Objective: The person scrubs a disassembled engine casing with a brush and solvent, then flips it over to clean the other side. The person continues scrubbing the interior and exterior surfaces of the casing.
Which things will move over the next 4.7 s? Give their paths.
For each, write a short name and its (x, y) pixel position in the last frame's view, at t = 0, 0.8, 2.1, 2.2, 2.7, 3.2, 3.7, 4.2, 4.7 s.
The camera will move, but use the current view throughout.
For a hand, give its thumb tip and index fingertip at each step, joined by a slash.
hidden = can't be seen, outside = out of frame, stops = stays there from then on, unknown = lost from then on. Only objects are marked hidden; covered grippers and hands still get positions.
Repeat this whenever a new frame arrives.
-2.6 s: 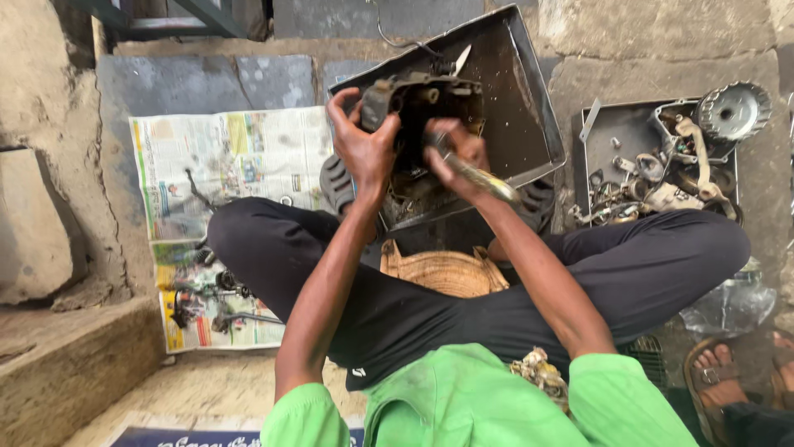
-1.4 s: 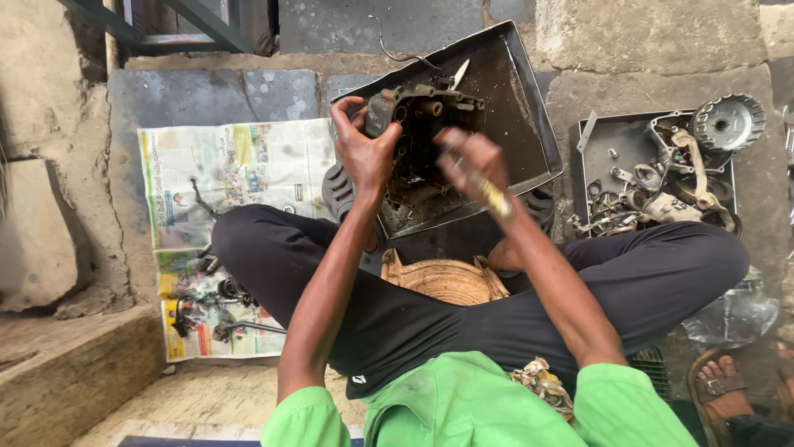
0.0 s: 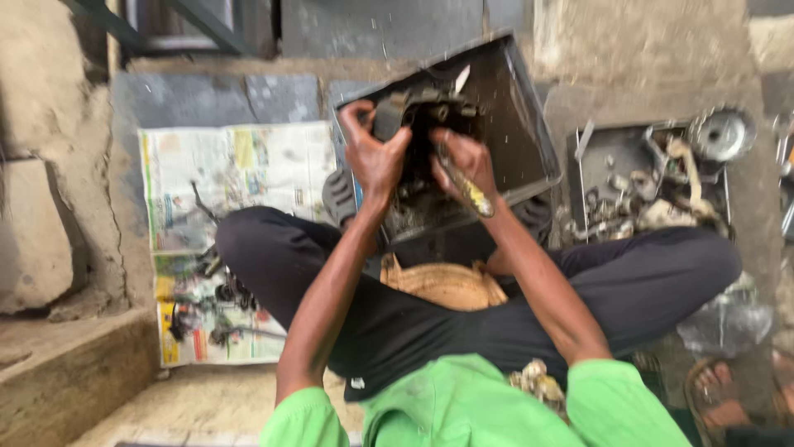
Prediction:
dark metal engine casing: (422, 139) (431, 137) (452, 122) (456, 124) (459, 127) (464, 125) (431, 144) (413, 128) (417, 144)
paintbrush with yellow handle: (457, 178) (483, 167) (613, 196) (630, 188) (542, 112) (593, 97) (529, 188) (465, 206) (474, 141)
left hand: (402, 125)/(363, 105) (407, 128)/(370, 107) (446, 134)/(429, 78) (453, 135)/(441, 78) (468, 138)/(449, 68) (465, 147)/(453, 67) (440, 164)/(448, 115) (381, 67)/(407, 78) (380, 67)/(408, 73)
right hand: (434, 160)/(431, 138) (448, 144)/(457, 127) (550, 171)/(560, 136) (562, 157)/(575, 118) (495, 109)/(499, 81) (543, 89)/(546, 64) (496, 175)/(503, 144) (432, 188)/(421, 162) (434, 119)/(436, 93)

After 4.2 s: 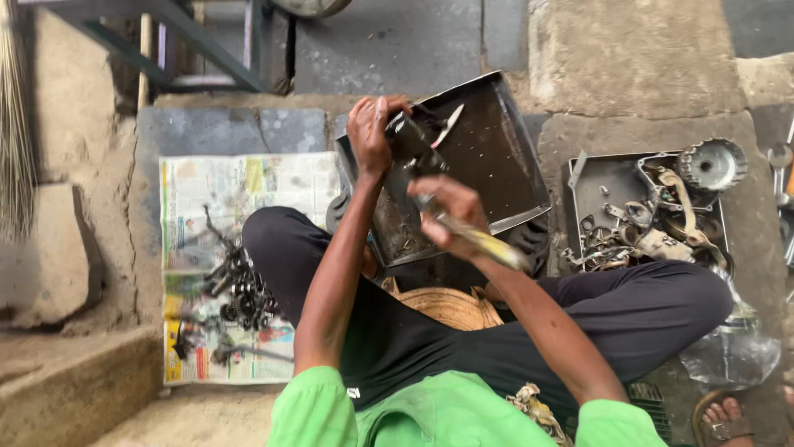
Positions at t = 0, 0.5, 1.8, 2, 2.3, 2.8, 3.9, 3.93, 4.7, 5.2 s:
dark metal engine casing: (412, 155) (416, 170) (424, 165) (418, 161) (423, 165) (414, 163) (415, 167) (413, 166) (420, 167) (424, 169)
paintbrush with yellow handle: (459, 228) (466, 167) (483, 182) (462, 201) (475, 188) (458, 185) (469, 170) (464, 170) (488, 179) (490, 171)
left hand: (381, 100)/(407, 109) (382, 99)/(409, 105) (382, 102)/(416, 107) (375, 98)/(411, 104) (383, 98)/(413, 106) (374, 98)/(401, 104) (379, 116)/(387, 110) (378, 116)/(387, 110) (388, 116)/(398, 111) (396, 118)/(405, 113)
right hand: (428, 210)/(417, 186) (430, 146)/(431, 123) (448, 170)/(435, 149) (445, 184)/(434, 162) (443, 178)/(436, 157) (439, 176)/(429, 151) (436, 158)/(434, 135) (436, 159)/(433, 135) (449, 159)/(437, 140) (450, 155)/(438, 137)

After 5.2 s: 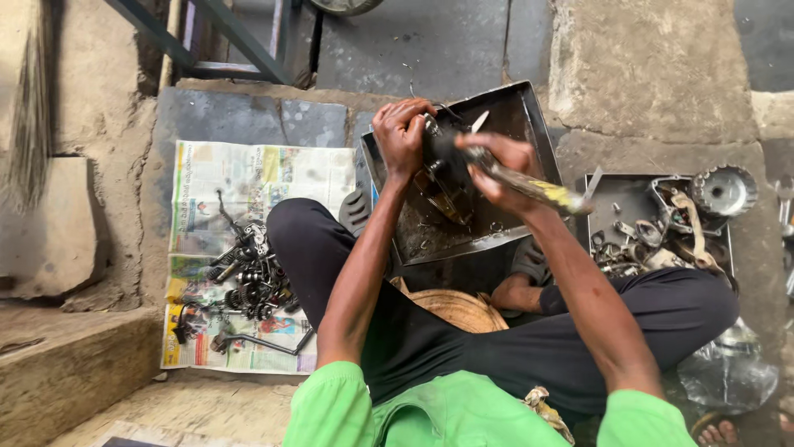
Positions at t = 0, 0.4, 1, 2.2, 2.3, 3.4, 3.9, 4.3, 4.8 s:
dark metal engine casing: (442, 171) (436, 171) (440, 174) (430, 166) (435, 167) (422, 160) (434, 166) (436, 170) (426, 162)
paintbrush with yellow handle: (509, 178) (504, 169) (494, 166) (497, 187) (495, 174) (491, 188) (500, 197) (509, 187) (514, 188)
left hand: (419, 118)/(428, 114) (413, 115)/(422, 110) (414, 116)/(424, 111) (386, 108)/(410, 104) (388, 110)/(417, 110) (395, 105)/(400, 97) (408, 113)/(414, 103) (405, 116)/(407, 106) (399, 116)/(395, 111)
right hand: (470, 159)/(460, 140) (466, 164)/(457, 146) (464, 163)/(451, 144) (459, 165)/(449, 143) (461, 163)/(451, 140) (461, 173)/(456, 152) (463, 180)/(457, 160) (469, 176)/(466, 160) (501, 181)/(503, 159)

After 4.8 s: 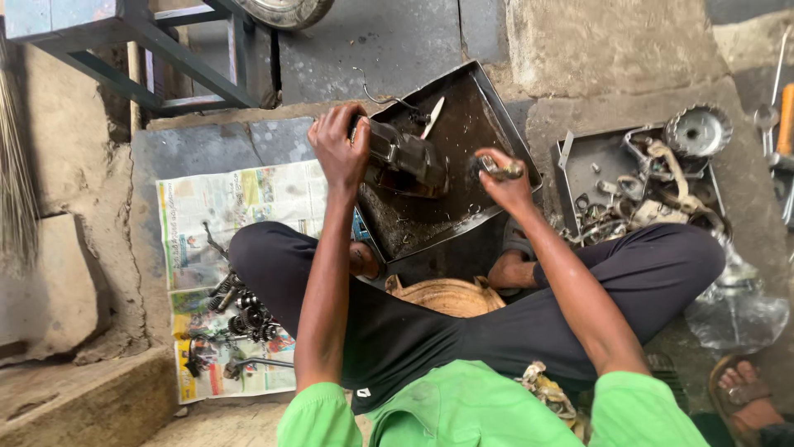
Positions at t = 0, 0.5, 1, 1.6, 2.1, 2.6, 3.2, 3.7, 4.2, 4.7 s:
dark metal engine casing: (401, 159) (413, 165) (414, 163) (413, 161) (410, 165) (405, 167) (397, 165) (391, 163) (394, 167) (372, 169)
paintbrush with yellow handle: (494, 168) (501, 180) (502, 199) (500, 187) (490, 167) (501, 181) (492, 192) (481, 191) (457, 167) (470, 175)
left hand: (365, 118)/(361, 115) (420, 181)/(400, 132) (437, 173)/(410, 131) (436, 175)/(403, 130) (416, 181)/(384, 133) (408, 186)/(379, 139) (406, 181)/(368, 135) (402, 178)/(361, 137) (399, 186)/(361, 142) (385, 188)/(346, 145)
right hand: (480, 164)/(477, 142) (460, 171)/(458, 152) (464, 179)/(463, 157) (461, 181)/(457, 161) (480, 171)/(477, 153) (455, 171)/(455, 149) (454, 181)/(453, 155) (450, 173)/(445, 152) (459, 172)/(447, 154) (438, 165)/(435, 143)

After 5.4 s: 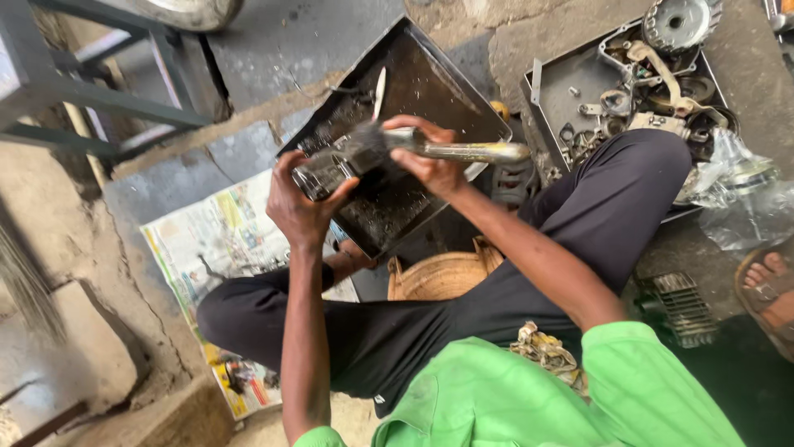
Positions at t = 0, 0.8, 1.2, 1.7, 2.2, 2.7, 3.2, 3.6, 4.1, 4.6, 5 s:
dark metal engine casing: (337, 166) (342, 166) (350, 169) (347, 176) (352, 173) (355, 169) (344, 174) (357, 169) (368, 166) (369, 170) (376, 167)
paintbrush with yellow handle: (438, 149) (435, 161) (467, 125) (450, 121) (444, 98) (443, 94) (428, 114) (460, 111) (461, 107) (449, 117) (445, 124)
left hand: (357, 178)/(300, 154) (361, 179)/(304, 154) (356, 190)/(301, 158) (359, 197)/(304, 165) (360, 196)/(305, 164) (365, 194)/(312, 161) (359, 195)/(305, 161) (361, 192)/(307, 157) (389, 190)/(340, 146) (389, 188)/(340, 147) (391, 194)/(346, 148)
right hand: (399, 150)/(390, 130) (397, 156)/(384, 138) (431, 139)/(421, 119) (407, 153)/(395, 136) (407, 143)/(389, 135) (404, 147)/(387, 143) (407, 151)/(387, 150) (453, 133)/(431, 123) (404, 151)/(393, 142) (405, 160)/(390, 154) (410, 156)/(396, 151)

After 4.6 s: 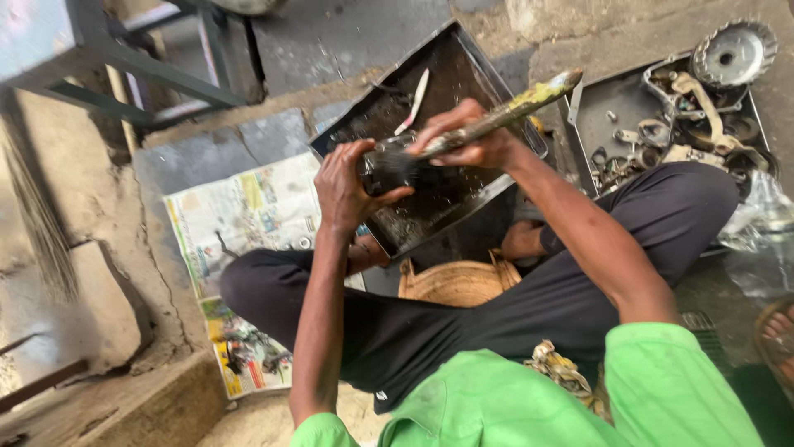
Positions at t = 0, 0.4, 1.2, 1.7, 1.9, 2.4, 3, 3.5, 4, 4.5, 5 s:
dark metal engine casing: (395, 168) (401, 165) (394, 164) (392, 160) (403, 159) (406, 159) (415, 175) (396, 175) (390, 168) (382, 168) (380, 139)
paintbrush with yellow handle: (481, 125) (475, 131) (501, 136) (477, 147) (490, 130) (526, 123) (505, 122) (465, 138) (477, 126) (482, 117) (496, 117)
left hand: (411, 188)/(369, 141) (412, 195)/(375, 143) (400, 186)/(354, 143) (412, 181)/(368, 125) (423, 184)/(377, 126) (416, 188)/(369, 138) (421, 203)/(383, 157) (412, 204)/(373, 162) (388, 195)/(342, 155) (381, 194)/(333, 158) (379, 166)/(320, 137)
right hand: (431, 163)/(417, 155) (436, 160)/(423, 152) (482, 147)/(469, 137) (419, 169)/(409, 151) (424, 158)/(416, 139) (474, 145)/(464, 128) (452, 137)/(443, 120) (439, 146)/(428, 135) (448, 147)/(437, 126) (445, 138)/(442, 118) (475, 131)/(468, 114)

